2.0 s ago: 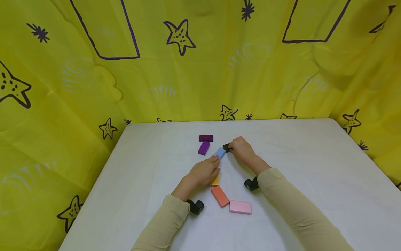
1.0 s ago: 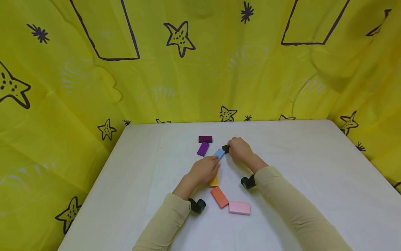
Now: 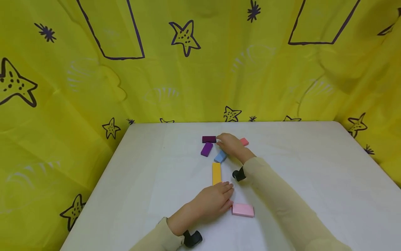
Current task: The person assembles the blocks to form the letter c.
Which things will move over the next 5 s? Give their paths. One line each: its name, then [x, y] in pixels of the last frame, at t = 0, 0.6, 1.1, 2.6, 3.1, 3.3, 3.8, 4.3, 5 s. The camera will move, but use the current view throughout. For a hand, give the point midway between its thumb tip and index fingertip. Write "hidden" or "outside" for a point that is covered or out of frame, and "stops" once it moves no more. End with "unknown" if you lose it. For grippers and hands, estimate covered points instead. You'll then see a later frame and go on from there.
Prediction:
dark purple rectangular block: [209, 139] [207, 139] [213, 137] [248, 133] [255, 139] [257, 141] [258, 147] [258, 152] [258, 159]
left hand: [237, 197] [249, 216] stops
right hand: [220, 141] [212, 141] [219, 141] [254, 136] [262, 141] [264, 144] [266, 150] [267, 155] [267, 163]

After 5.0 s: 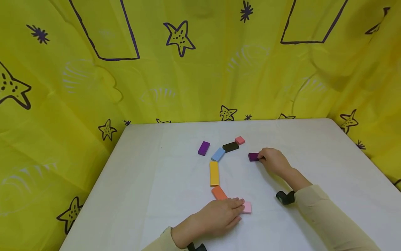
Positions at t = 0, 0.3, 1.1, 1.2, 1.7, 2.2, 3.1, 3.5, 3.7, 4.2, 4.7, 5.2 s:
dark purple rectangular block: [254, 157] [254, 159] [255, 166] [255, 167] [256, 172] [256, 180] [257, 193] [257, 199] [258, 201] stops
right hand: [263, 160] [263, 162] [265, 169] [265, 170] [265, 177] [266, 185] [268, 200] [267, 205] [267, 206] stops

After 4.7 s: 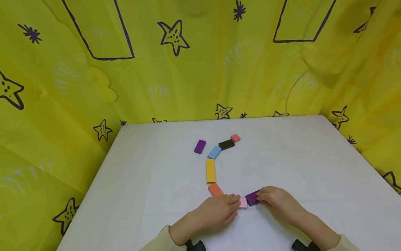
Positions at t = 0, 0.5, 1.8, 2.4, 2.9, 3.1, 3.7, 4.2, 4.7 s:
right hand: [263, 202] [264, 204] [264, 205] [258, 204] [252, 184] [245, 173] [227, 146] [214, 140] [206, 144]

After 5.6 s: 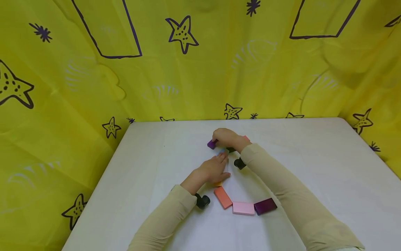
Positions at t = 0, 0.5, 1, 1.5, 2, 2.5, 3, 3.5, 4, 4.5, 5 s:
bright purple rectangular block: [212, 144] [223, 137] [232, 132] [245, 131] [252, 136] [254, 140] [254, 143] [253, 146] [252, 147] stops
right hand: [218, 144] [229, 137] [240, 135] [251, 134] [258, 139] [260, 141] [260, 144] [259, 149] [258, 151] stops

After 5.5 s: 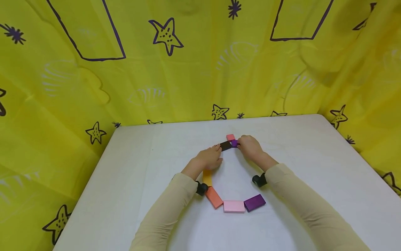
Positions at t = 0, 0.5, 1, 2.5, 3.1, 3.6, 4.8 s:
small coral pink square block: [230, 137] [230, 137] [230, 137] [231, 136] [244, 135] [248, 137] [260, 150]

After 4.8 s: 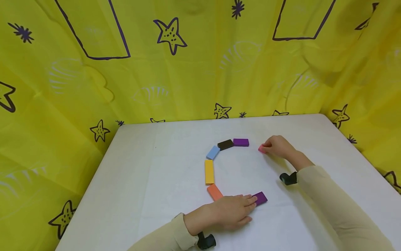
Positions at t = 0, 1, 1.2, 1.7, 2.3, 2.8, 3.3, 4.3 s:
small coral pink square block: [262, 149] [265, 163] [265, 167] [267, 171] [267, 175] [267, 178] [265, 183] hidden
right hand: [265, 151] [268, 164] [269, 168] [270, 172] [270, 175] [269, 179] [268, 184] unknown

